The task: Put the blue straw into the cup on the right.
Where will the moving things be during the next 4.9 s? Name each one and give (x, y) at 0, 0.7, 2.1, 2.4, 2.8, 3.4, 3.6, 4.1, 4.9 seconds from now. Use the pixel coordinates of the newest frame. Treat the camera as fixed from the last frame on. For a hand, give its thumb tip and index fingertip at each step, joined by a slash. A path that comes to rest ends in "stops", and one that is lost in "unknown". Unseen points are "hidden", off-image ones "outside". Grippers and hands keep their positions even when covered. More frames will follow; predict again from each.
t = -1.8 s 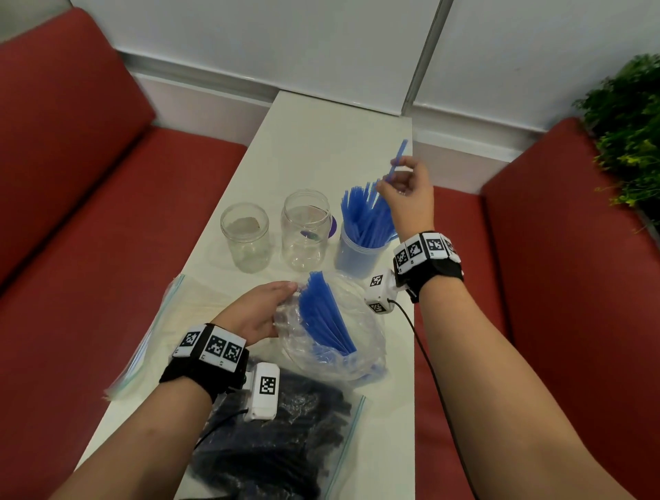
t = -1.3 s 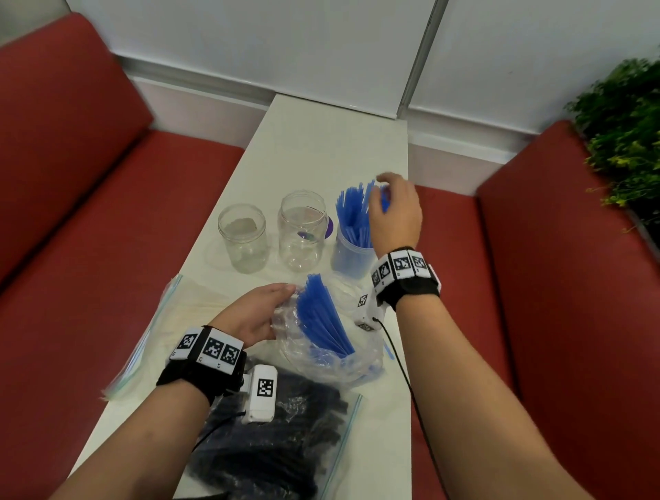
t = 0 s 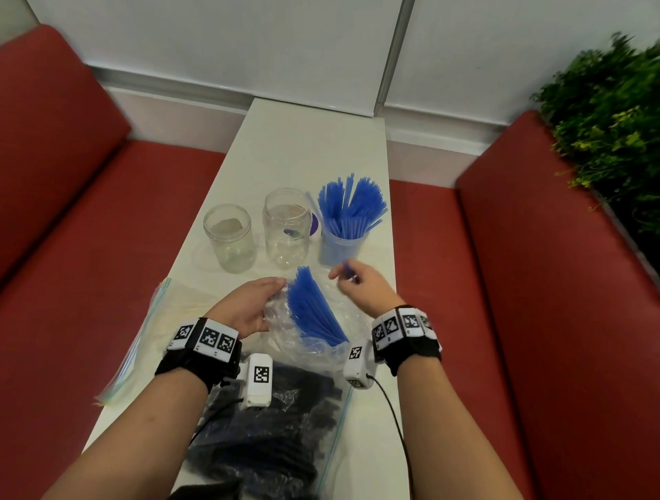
bunch of blue straws: hidden (332, 294) (375, 182) (373, 176) (360, 181) hidden hidden hidden hidden
right hand: (344, 283)/(333, 276) (317, 287)/(318, 283) (342, 159)/(356, 188) (347, 156)/(360, 180) (338, 166)/(348, 185) (353, 143)/(352, 134) (383, 162)/(388, 153) (339, 263)/(338, 267) (359, 177)/(376, 160)

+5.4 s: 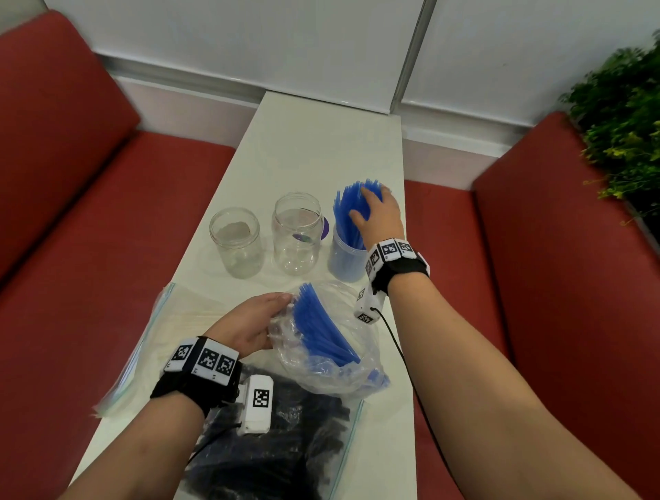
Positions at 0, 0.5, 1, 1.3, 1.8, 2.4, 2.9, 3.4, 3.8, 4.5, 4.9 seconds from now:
clear plastic bag: (329, 342) (328, 342) (317, 350) (319, 352) (316, 353) (316, 345) (327, 342) (327, 336) (328, 336) (330, 342) (319, 344)
bunch of blue straws: hidden hidden (318, 338) (329, 337) (343, 322) (363, 300) (400, 192) (393, 179) hidden hidden hidden
right hand: (353, 212)/(366, 187) (330, 203)/(351, 172) (315, 356)/(312, 324) (325, 341)/(320, 330) (329, 315)/(323, 310) (351, 258)/(350, 257) (377, 147)/(389, 167) (373, 142)/(381, 158) (374, 180)/(384, 165) (361, 206)/(386, 186) (329, 325)/(321, 297)

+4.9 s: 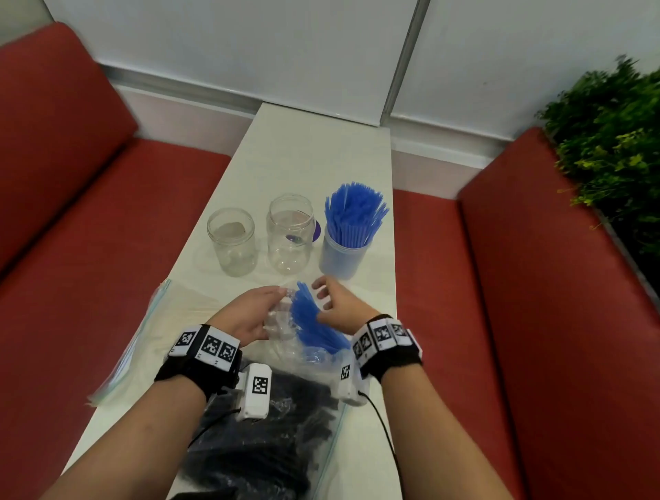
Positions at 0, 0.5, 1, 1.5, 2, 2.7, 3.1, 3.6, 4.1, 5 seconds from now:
clear plastic bag: (309, 332) (308, 337) (304, 340) (308, 340) (305, 339) (317, 329) (315, 324) (321, 324) (321, 326) (308, 330)
bunch of blue straws: hidden (326, 307) (348, 280) (345, 267) (337, 295) (383, 200) (377, 174) (368, 206) hidden hidden
right hand: (318, 314)/(311, 289) (317, 305)/(319, 300) (324, 249)/(335, 259) (330, 230)/(333, 243) (322, 264)/(317, 266) (373, 159)/(381, 164) (364, 128)/(374, 150) (359, 186)/(364, 181) (354, 212)/(357, 190) (314, 292)/(315, 292)

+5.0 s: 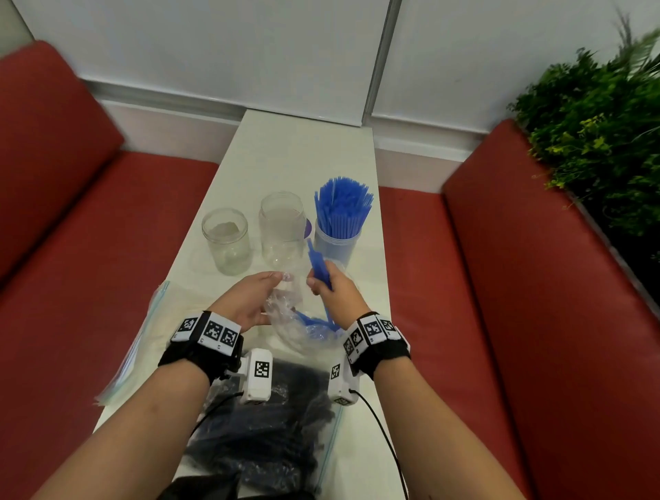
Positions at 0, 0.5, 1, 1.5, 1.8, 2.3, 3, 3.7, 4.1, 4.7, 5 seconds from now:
clear plastic bag: (306, 315) (304, 317) (315, 319) (315, 313) (316, 311) (316, 310) (317, 309) (318, 309) (315, 309) (314, 311) (310, 307)
bunch of blue straws: (324, 283) (333, 298) (349, 232) (364, 177) (360, 177) (361, 188) hidden hidden hidden hidden hidden
right hand: (309, 279)/(311, 279) (308, 288)/(322, 297) (331, 205)/(338, 230) (345, 155)/(354, 172) (339, 158)/(348, 174) (343, 169)/(350, 183) (348, 163)/(351, 143) (314, 198)/(344, 163) (340, 206)/(337, 195) (339, 195)/(337, 181) (303, 335)/(302, 313)

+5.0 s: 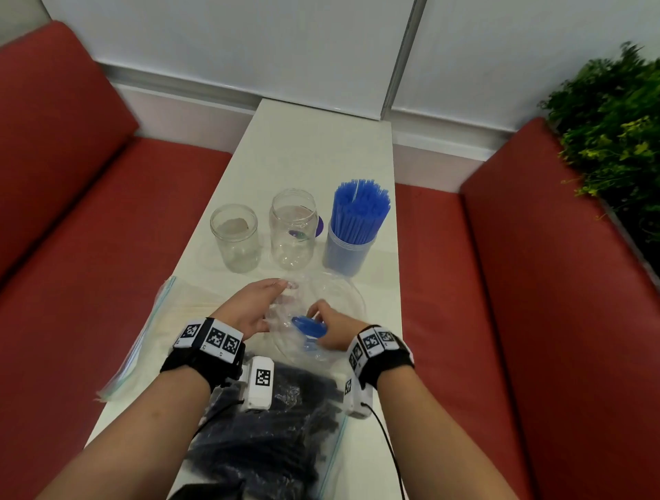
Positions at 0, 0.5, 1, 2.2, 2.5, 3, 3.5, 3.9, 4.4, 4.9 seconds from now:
clear plastic bag: (318, 314) (315, 319) (308, 324) (321, 313) (321, 312) (325, 315) (324, 315) (315, 322) (316, 317) (302, 320)
bunch of blue straws: (311, 327) (322, 315) (337, 299) (383, 175) (368, 203) hidden hidden hidden hidden hidden
small bunch of blue straws: hidden hidden hidden (324, 338) (324, 338) (324, 338) (324, 338) (324, 338) (317, 338) (343, 316)
left hand: (286, 282)/(298, 289) (283, 282)/(296, 288) (279, 284)/(291, 290) (286, 274)/(296, 281) (283, 275)/(294, 283) (286, 276)/(297, 283) (286, 276)/(297, 285) (290, 276)/(300, 279) (287, 278)/(300, 283) (271, 275)/(285, 279)
right hand: (310, 342)/(309, 319) (316, 329)/(319, 320) (314, 284)/(322, 292) (362, 137)/(375, 154) (351, 179)/(359, 192) (355, 173)/(354, 163) (339, 203)/(362, 183) (311, 307)/(303, 292) (304, 336)/(317, 349) (329, 306)/(320, 309)

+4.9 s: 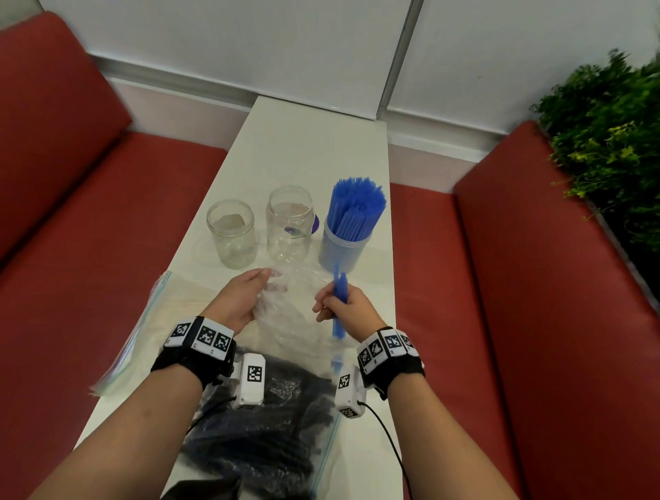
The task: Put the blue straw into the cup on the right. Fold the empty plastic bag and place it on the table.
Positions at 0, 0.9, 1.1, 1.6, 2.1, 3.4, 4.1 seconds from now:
clear plastic bag: (299, 314) (310, 317) (311, 316) (311, 319) (311, 313) (327, 341) (328, 300)
small bunch of blue straws: (339, 311) (376, 172) (369, 180) hidden hidden hidden hidden
left hand: (268, 270)/(282, 274) (272, 270)/(285, 276) (274, 269)/(285, 274) (274, 270)/(286, 276) (266, 268)/(280, 281) (265, 304)/(255, 291) (270, 209)/(271, 225)
right hand: (326, 302)/(317, 304) (367, 133)/(375, 162) (353, 148)/(362, 174) (332, 172)/(345, 148) (362, 250)/(364, 250) (414, 307)/(409, 303) (430, 242)/(456, 237)

